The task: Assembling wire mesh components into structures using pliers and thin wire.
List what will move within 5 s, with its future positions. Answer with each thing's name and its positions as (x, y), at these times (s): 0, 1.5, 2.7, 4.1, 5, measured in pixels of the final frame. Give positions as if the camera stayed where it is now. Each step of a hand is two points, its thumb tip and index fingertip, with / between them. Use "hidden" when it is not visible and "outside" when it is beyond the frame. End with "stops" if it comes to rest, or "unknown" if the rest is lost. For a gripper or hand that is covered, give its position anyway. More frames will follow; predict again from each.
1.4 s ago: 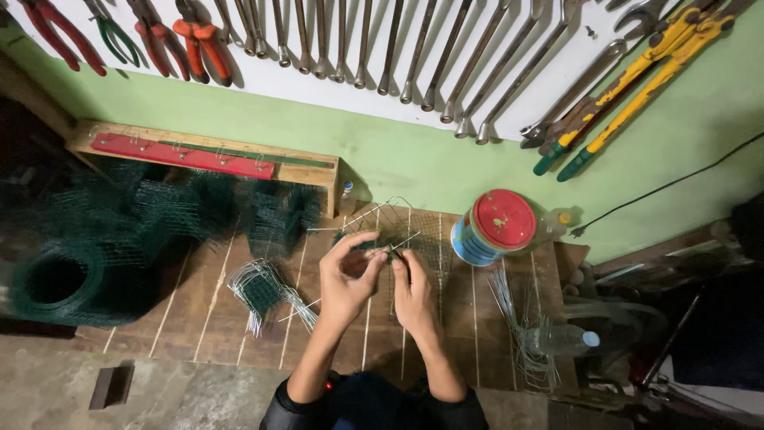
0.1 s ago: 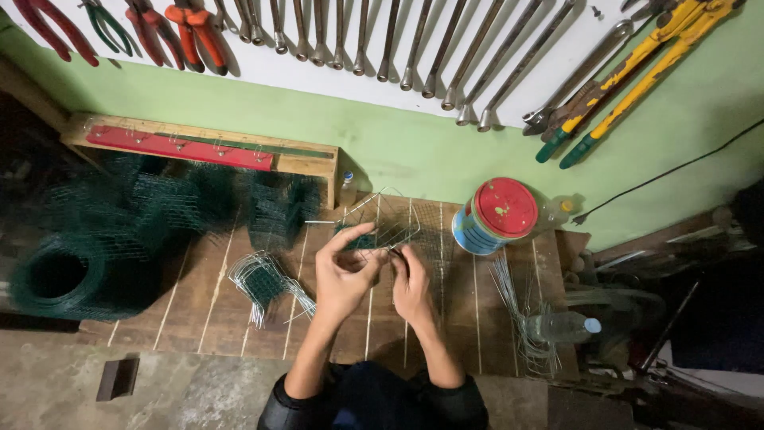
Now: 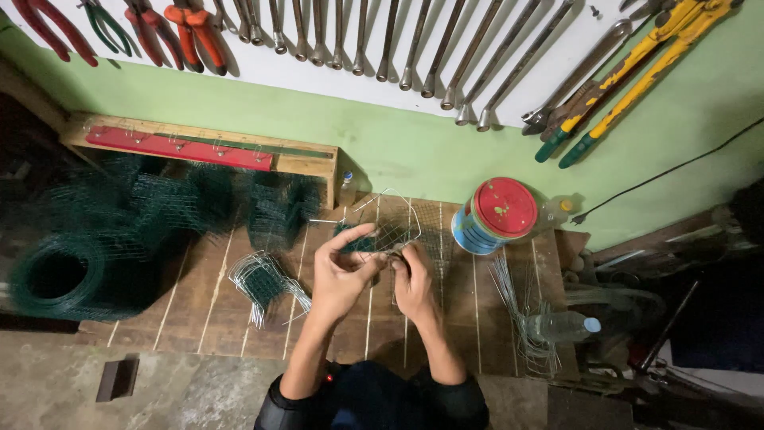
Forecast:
bent wire frame with mesh panel: (382, 223) (390, 243) (343, 223) (328, 224) (337, 220)
small red-handled pliers: (400, 259) (414, 249) (364, 246) (356, 246) (358, 249)
left hand: (379, 258)/(374, 227) (382, 270)/(388, 240) (345, 237)/(342, 227) (327, 242)/(324, 229) (334, 240)/(331, 221)
right hand: (398, 257)/(397, 249) (395, 271)/(408, 252) (361, 243)/(358, 246) (352, 249)/(356, 239) (359, 250)/(354, 250)

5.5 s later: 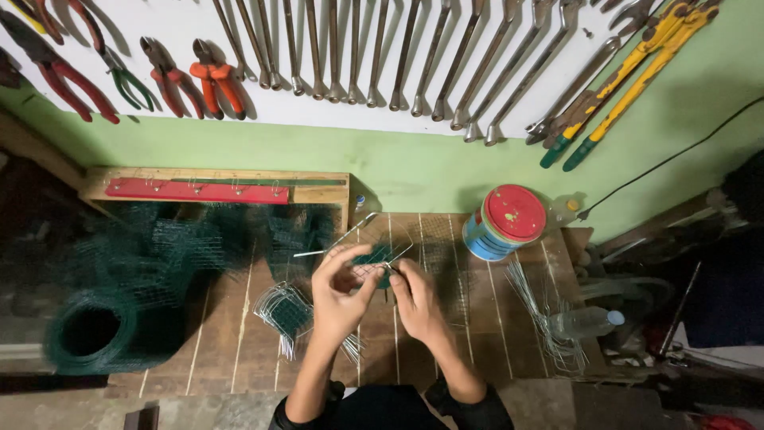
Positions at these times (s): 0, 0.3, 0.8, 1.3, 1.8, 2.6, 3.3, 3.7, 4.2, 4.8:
bent wire frame with mesh panel: (375, 242) (378, 243) (383, 243) (381, 240) (379, 236) (405, 238) (436, 242) (440, 244) (432, 241) (430, 247)
small red-handled pliers: (395, 276) (400, 281) (399, 290) (397, 273) (400, 268) (425, 269) (455, 258) (457, 259) (457, 268) (471, 252)
left hand: (378, 272)/(369, 247) (378, 280)/(372, 244) (382, 282)/(378, 248) (379, 275)/(375, 246) (379, 273)/(370, 242) (408, 273)/(401, 242) (440, 281)/(434, 246) (443, 279)/(435, 244) (442, 272)/(425, 237) (411, 260)/(402, 247)
right hand: (395, 274)/(394, 268) (394, 278)/(401, 276) (404, 278)/(399, 293) (396, 273)/(397, 271) (397, 271)/(400, 262) (420, 273)/(423, 264) (447, 279)/(445, 261) (442, 273)/(446, 258) (446, 266)/(442, 263) (453, 247)/(451, 242)

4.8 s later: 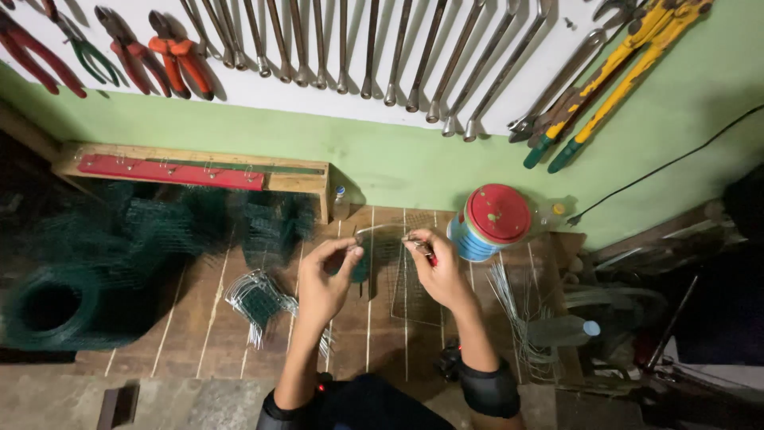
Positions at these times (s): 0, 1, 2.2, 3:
bent wire frame with mesh panel: (384, 244) (367, 237) (381, 241) (383, 233)
small red-handled pliers: (426, 252) (434, 271) (420, 276) (417, 272)
left hand: (363, 256)/(356, 242) (357, 259)/(349, 256) (371, 270)/(365, 267) (367, 259)/(345, 263)
right hand: (409, 245)/(407, 240) (417, 269)/(414, 263) (401, 270)/(407, 277) (399, 262)/(401, 273)

